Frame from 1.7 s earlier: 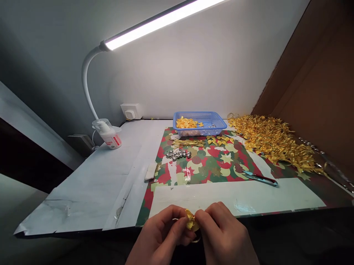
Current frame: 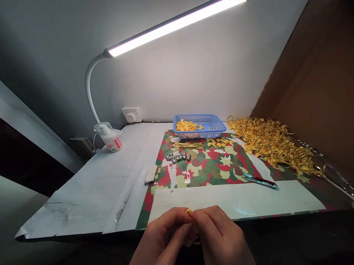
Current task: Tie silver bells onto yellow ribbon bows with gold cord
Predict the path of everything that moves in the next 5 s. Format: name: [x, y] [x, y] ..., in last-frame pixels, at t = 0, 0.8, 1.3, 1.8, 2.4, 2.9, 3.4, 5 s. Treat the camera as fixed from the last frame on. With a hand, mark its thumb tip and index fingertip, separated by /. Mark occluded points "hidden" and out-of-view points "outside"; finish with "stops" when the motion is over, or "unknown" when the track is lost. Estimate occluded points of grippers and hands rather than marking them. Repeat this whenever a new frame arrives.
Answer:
yellow ribbon bow with silver bell and gold cord: [191, 219] [192, 224] [193, 223] [195, 223] [194, 220] [190, 211] [207, 198] [207, 227]
teal and dark red thread snips: [261, 181] [261, 181] [261, 181] [261, 181] [261, 181] [261, 181] [252, 175] [212, 217]
left hand: [193, 223]/[197, 233] [192, 217]/[190, 232] [192, 216]/[185, 227] [194, 217]/[193, 225] [196, 215]/[186, 219] [190, 206]/[182, 210] [206, 192]/[207, 193] [217, 228]/[208, 247]
right hand: [198, 221]/[189, 219] [209, 204]/[206, 217] [210, 198]/[205, 209] [207, 196]/[203, 204] [206, 200]/[204, 214] [226, 190]/[224, 200] [250, 178]/[246, 172] [215, 223]/[204, 222]

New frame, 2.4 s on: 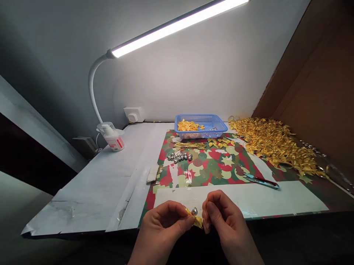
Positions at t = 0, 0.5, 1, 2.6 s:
yellow ribbon bow with silver bell and gold cord: [196, 219] [191, 210] [209, 197] [209, 226]
teal and dark red thread snips: [262, 181] [262, 181] [254, 175] [214, 216]
left hand: [198, 214]/[188, 219] [192, 205]/[184, 209] [208, 192]/[208, 193] [219, 228]/[210, 246]
right hand: [208, 199]/[205, 213] [228, 190]/[225, 200] [252, 178]/[248, 172] [217, 222]/[205, 221]

